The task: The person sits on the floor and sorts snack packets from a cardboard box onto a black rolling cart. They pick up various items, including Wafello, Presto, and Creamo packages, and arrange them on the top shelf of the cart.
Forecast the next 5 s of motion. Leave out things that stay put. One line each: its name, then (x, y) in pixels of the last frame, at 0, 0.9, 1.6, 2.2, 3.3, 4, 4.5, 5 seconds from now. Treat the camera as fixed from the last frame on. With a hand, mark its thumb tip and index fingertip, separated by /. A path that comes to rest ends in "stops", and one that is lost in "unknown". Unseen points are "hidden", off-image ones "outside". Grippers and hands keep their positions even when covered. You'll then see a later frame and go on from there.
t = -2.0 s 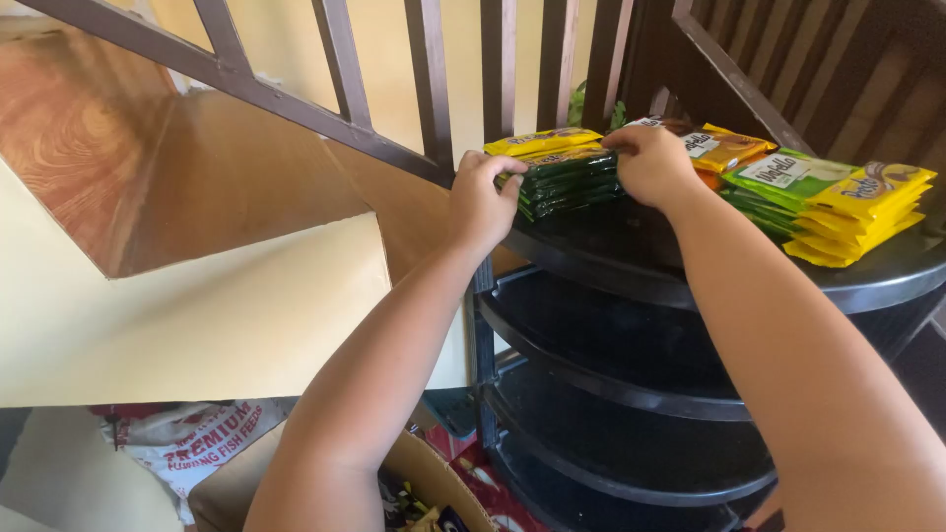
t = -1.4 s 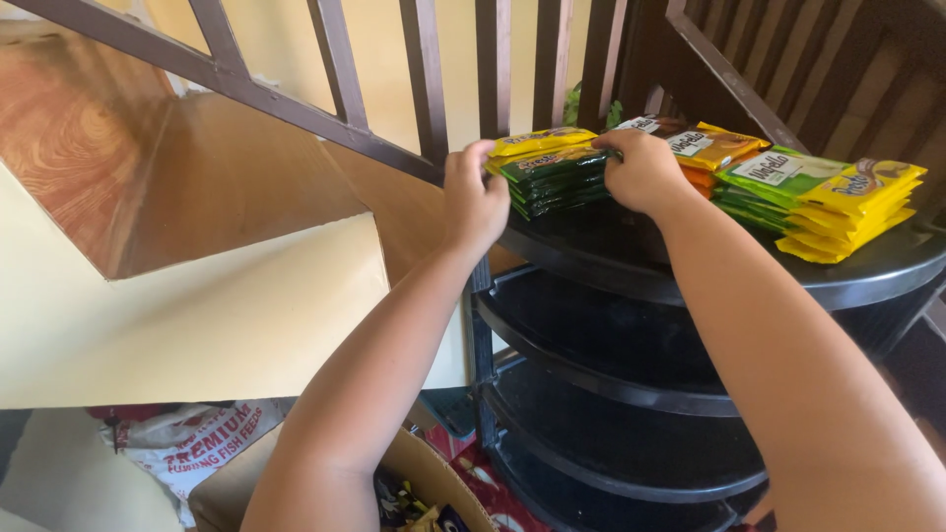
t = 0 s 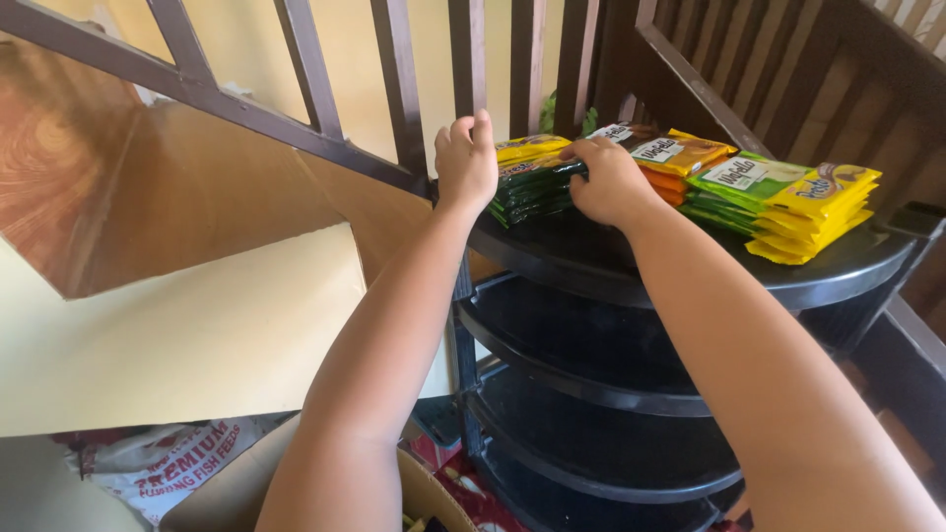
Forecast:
dark blue Cream-O packet: hidden outside outside outside outside (399, 517) outside outside
left hand: (482, 114)/(478, 124) (478, 200)/(465, 164) (392, 423)/(370, 370) outside/(408, 504) outside/(424, 504) outside outside outside
right hand: (577, 180)/(566, 156) (517, 208)/(505, 196) (413, 380)/(399, 370) (433, 519)/(423, 500) (486, 526)/(468, 505) (467, 503)/(453, 482) (457, 524)/(459, 513) (437, 514)/(430, 497)

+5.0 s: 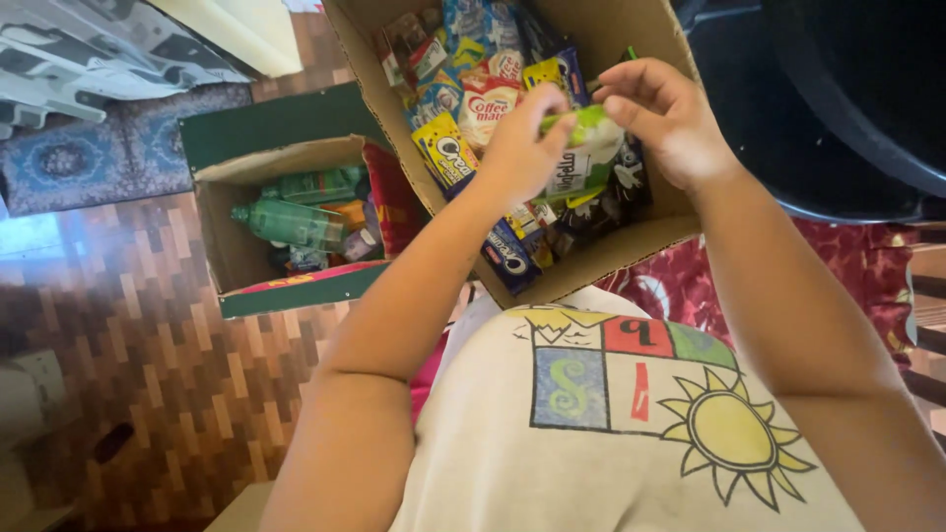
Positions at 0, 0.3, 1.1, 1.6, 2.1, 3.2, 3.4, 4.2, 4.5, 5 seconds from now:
light green Wafello packet: (581, 152) (590, 150) (568, 166) (571, 139) (569, 128) (559, 75) (569, 71) outside outside hidden
left hand: (575, 125)/(566, 116) (565, 110)/(558, 105) (564, 172)/(564, 141) (537, 138)/(522, 129) (499, 74)/(514, 85) (484, 83)/(487, 115) (489, 87)/(496, 106) (628, 23)/(645, 27) outside unknown
right hand: (611, 103)/(606, 83) (619, 97)/(615, 85) (598, 116)/(605, 104) (639, 82)/(641, 80) (651, 72)/(655, 76) (646, 60)/(630, 82) (656, 57)/(638, 72) (829, 37)/(841, 25) outside unknown

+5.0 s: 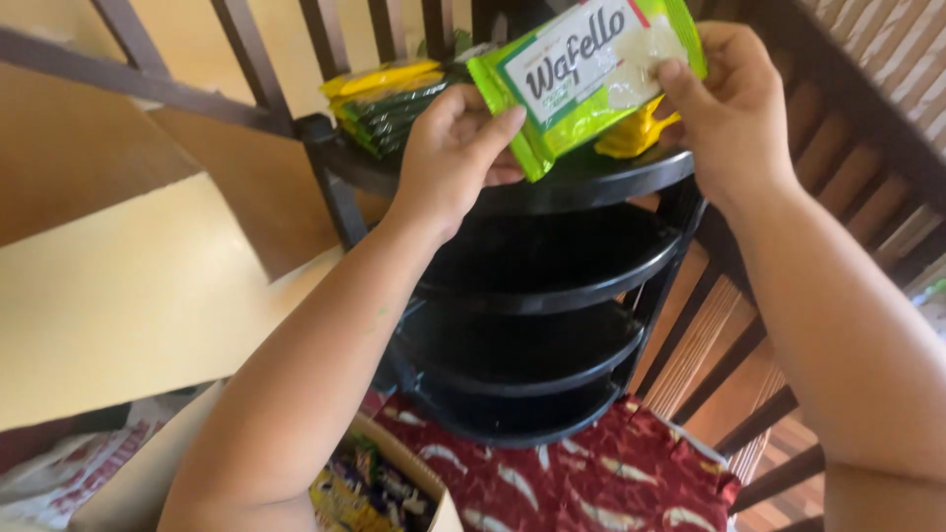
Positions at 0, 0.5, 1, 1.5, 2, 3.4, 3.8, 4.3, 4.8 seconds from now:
light green Wafello packet: (587, 71) (601, 1) (586, 43) (591, 62) (596, 64) hidden hidden hidden hidden
left hand: (516, 109)/(508, 105) (558, 36)/(546, 46) (550, 66)/(540, 80) (553, 73)/(549, 97) (539, 44)/(539, 79) (394, 199)/(386, 169) (295, 308)/(284, 276) (294, 418)/(282, 402) (355, 440)/(361, 420)
right hand: (666, 63)/(678, 43) outside (626, 27)/(640, 20) (629, 51)/(637, 47) (619, 45)/(623, 43) (431, 166)/(418, 143) (341, 252)/(328, 247) (341, 360)/(339, 361) (367, 413)/(362, 398)

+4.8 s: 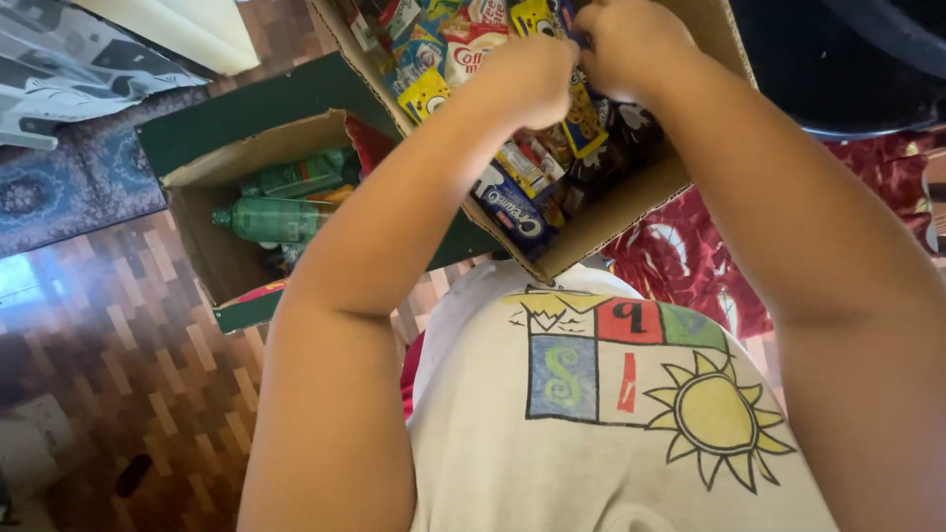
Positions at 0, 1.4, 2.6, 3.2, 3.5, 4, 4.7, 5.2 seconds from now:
dark green Presto peanut butter packet: hidden (621, 89) (585, 110) (567, 141) (571, 140) (560, 134) (562, 79) (575, 95)
left hand: (549, 87)/(565, 64) (563, 139)/(553, 96) (503, 77)/(520, 71) (567, 152)/(568, 131) (569, 152)/(566, 134) (564, 146)/(568, 123) (488, 71)/(480, 54) (488, 74)/(492, 63)
right hand: (578, 57)/(580, 30) (701, 47)/(672, 39) (694, 52)/(677, 58) (598, 115)/(603, 101) (625, 90)/(616, 96) (619, 90)/(608, 86) (662, 76)/(665, 73) (672, 66)/(677, 60)

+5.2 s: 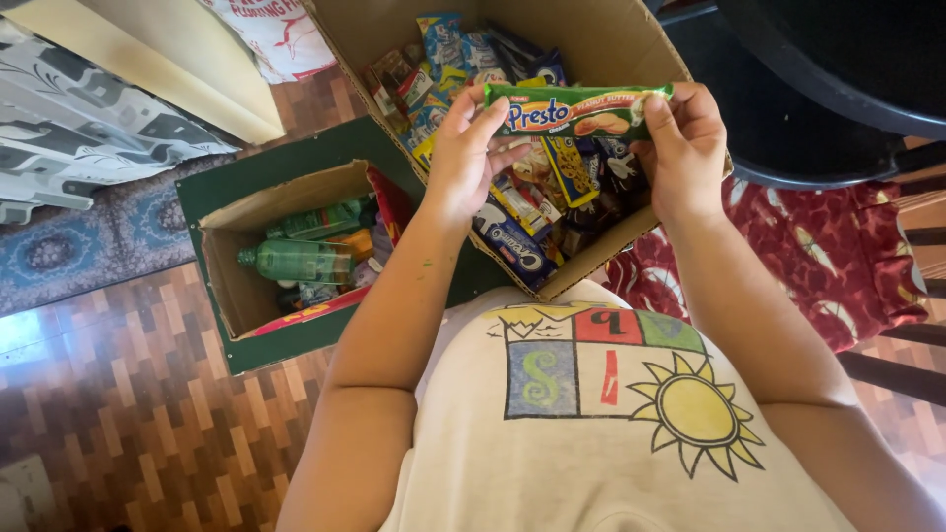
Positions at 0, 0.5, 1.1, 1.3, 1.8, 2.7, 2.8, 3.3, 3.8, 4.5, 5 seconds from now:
dark green Presto peanut butter packet: (576, 112) (569, 126) (575, 126) (581, 126) (591, 131) (572, 124) (571, 120) (554, 108) (554, 104) outside hidden
left hand: (500, 101)/(503, 95) (504, 101)/(504, 102) (503, 105)/(503, 111) (501, 104)/(508, 109) (507, 107)/(506, 117) (492, 100)/(488, 110) (493, 102)/(488, 111) (473, 90)/(472, 97) (476, 83)/(479, 89) outside unknown
right hand: (657, 97)/(661, 93) (656, 105)/(658, 102) (668, 96)/(663, 96) (681, 93)/(675, 102) (703, 81)/(669, 81) (660, 105)/(662, 109) (663, 100)/(661, 106) (629, 120)/(624, 90) (618, 115)/(614, 89) outside unknown

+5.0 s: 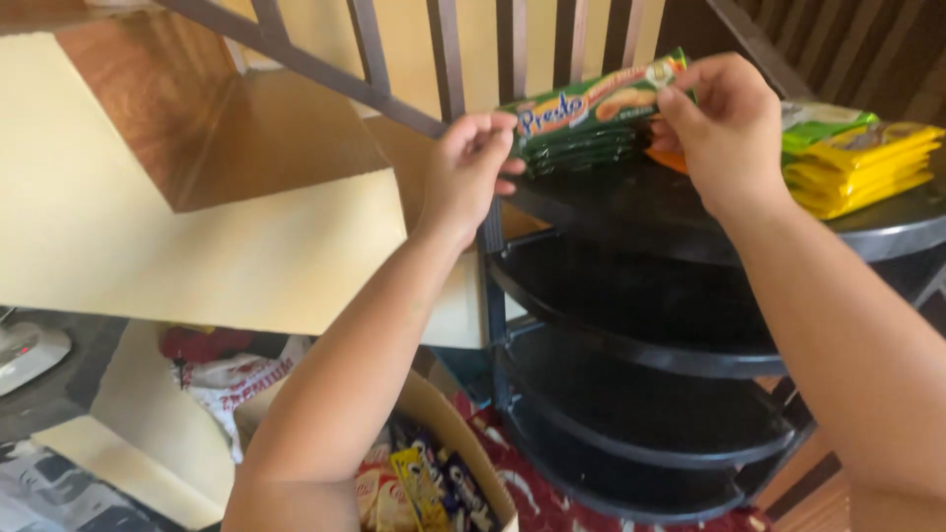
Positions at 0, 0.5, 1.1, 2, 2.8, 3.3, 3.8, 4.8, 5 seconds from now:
dark green Presto peanut butter packet: (594, 100) (561, 75) (561, 104) (560, 106) (564, 123) hidden hidden hidden hidden
left hand: (507, 134)/(513, 127) (517, 87)/(512, 76) (510, 95)/(511, 106) (511, 102)/(516, 103) (514, 112)/(505, 97) (465, 165)/(468, 147) (371, 276)/(385, 256) (401, 457)/(399, 444) (392, 462)/(400, 448)
right hand: (664, 91)/(679, 87) (627, 50)/(621, 58) (606, 103)/(596, 98) (617, 106)/(605, 90) (599, 91)/(591, 84) (539, 131)/(525, 121) (433, 258)/(418, 251) (433, 416)/(426, 413) (444, 416)/(438, 414)

